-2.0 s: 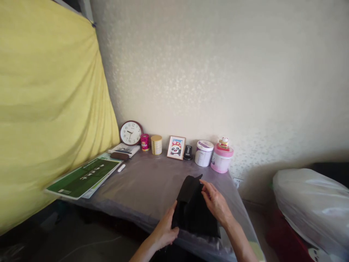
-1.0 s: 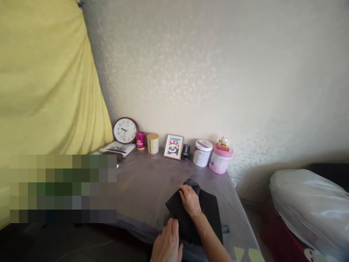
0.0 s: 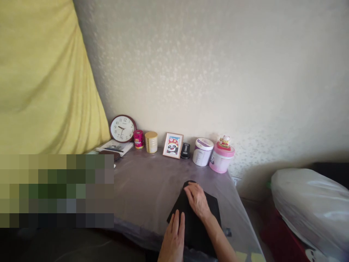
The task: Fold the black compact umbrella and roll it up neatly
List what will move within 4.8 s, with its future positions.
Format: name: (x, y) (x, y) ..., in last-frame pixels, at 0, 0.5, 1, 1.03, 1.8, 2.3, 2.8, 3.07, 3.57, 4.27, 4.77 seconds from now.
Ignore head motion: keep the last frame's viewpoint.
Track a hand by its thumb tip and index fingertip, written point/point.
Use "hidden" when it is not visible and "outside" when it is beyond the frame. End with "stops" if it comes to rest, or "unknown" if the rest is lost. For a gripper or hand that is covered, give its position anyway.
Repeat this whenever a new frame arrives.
left hand: (174, 255)/(183, 214) (175, 253)/(181, 213) (174, 254)/(180, 213) (174, 254)/(180, 213) (173, 253)/(178, 214) (174, 246)/(172, 216) (180, 244)/(183, 215) (179, 245)/(183, 215) (177, 247)/(180, 211) (176, 245)/(178, 212) (174, 249)/(178, 213)
right hand: (187, 189)/(184, 189) (212, 191)/(211, 189) (213, 211)/(214, 206) (213, 211)/(214, 206) (185, 193)/(184, 191) (179, 194)/(178, 194) (176, 204)/(171, 206) (178, 206)/(174, 206) (186, 182)/(182, 183) (213, 208)/(212, 207) (191, 192)/(191, 190)

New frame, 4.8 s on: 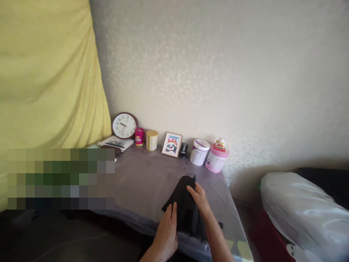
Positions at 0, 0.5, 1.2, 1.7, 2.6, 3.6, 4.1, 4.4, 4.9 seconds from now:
left hand: (169, 235)/(175, 205) (171, 233)/(174, 207) (178, 226)/(180, 206) (174, 229)/(179, 208) (175, 231)/(178, 205) (170, 232)/(177, 203) (171, 233)/(176, 203) (170, 234)/(177, 204) (169, 235)/(175, 210)
right hand: (188, 186)/(188, 184) (179, 187)/(181, 182) (174, 192)/(171, 197) (175, 196)/(170, 195) (185, 177)/(182, 176) (207, 198)/(205, 200) (206, 198)/(203, 201) (198, 187)/(195, 188) (183, 181)/(184, 178)

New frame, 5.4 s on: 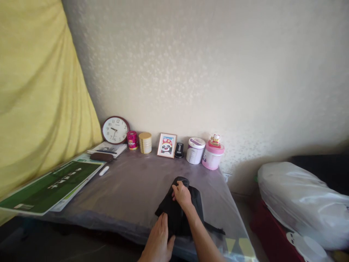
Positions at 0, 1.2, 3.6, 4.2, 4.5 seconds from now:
left hand: (168, 236)/(166, 215) (162, 225)/(171, 205) (167, 237)/(166, 204) (169, 238)/(167, 206) (169, 242)/(169, 209)
right hand: (174, 186)/(175, 184) (182, 180)/(179, 177) (205, 196)/(199, 196) (188, 189)/(186, 187) (174, 186)/(175, 181)

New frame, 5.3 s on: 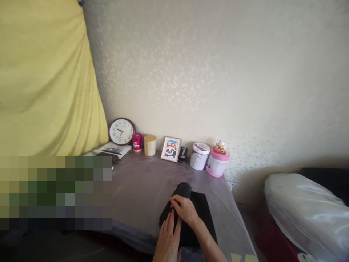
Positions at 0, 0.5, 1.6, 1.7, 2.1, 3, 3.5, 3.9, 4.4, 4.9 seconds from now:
left hand: (175, 252)/(180, 218) (171, 254)/(179, 216) (171, 250)/(178, 214) (171, 250)/(178, 214) (169, 250)/(175, 214) (170, 246)/(169, 217) (175, 247)/(181, 217) (172, 244)/(177, 215) (169, 244)/(176, 214) (170, 248)/(177, 213)
right hand: (173, 201)/(169, 203) (177, 189)/(174, 192) (207, 207)/(204, 206) (206, 206)/(204, 206) (199, 204)/(199, 206) (177, 194)/(178, 189) (173, 199)/(169, 200) (175, 207)/(169, 208) (184, 184)/(182, 182) (204, 203)/(202, 203)

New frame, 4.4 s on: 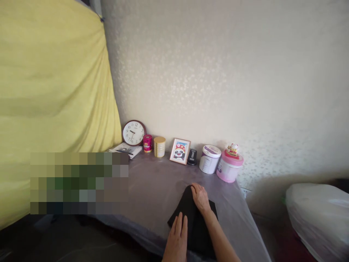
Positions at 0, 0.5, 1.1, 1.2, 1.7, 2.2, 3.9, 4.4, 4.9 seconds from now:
left hand: (178, 249)/(185, 218) (178, 254)/(186, 217) (178, 258)/(184, 218) (178, 259)/(183, 218) (177, 253)/(181, 227) (182, 244)/(184, 225) (176, 237)/(175, 199) (182, 243)/(177, 207) (178, 249)/(182, 213)
right hand: (193, 188)/(191, 185) (214, 210)/(212, 210) (197, 197)/(196, 198) (193, 194)/(191, 195) (182, 197)/(183, 193) (179, 202)/(176, 207) unknown

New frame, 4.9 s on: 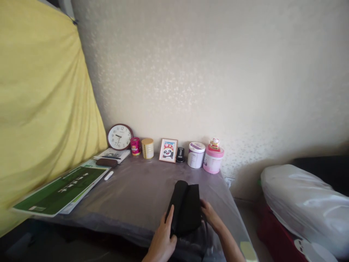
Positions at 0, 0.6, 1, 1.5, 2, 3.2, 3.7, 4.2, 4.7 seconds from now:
left hand: (169, 238)/(171, 205) (169, 239)/(170, 206) (170, 241)/(169, 209) (170, 234)/(167, 212) (170, 240)/(175, 211) (171, 239)/(171, 209) (168, 242)/(171, 209) (169, 244)/(171, 210) (169, 240)/(169, 214)

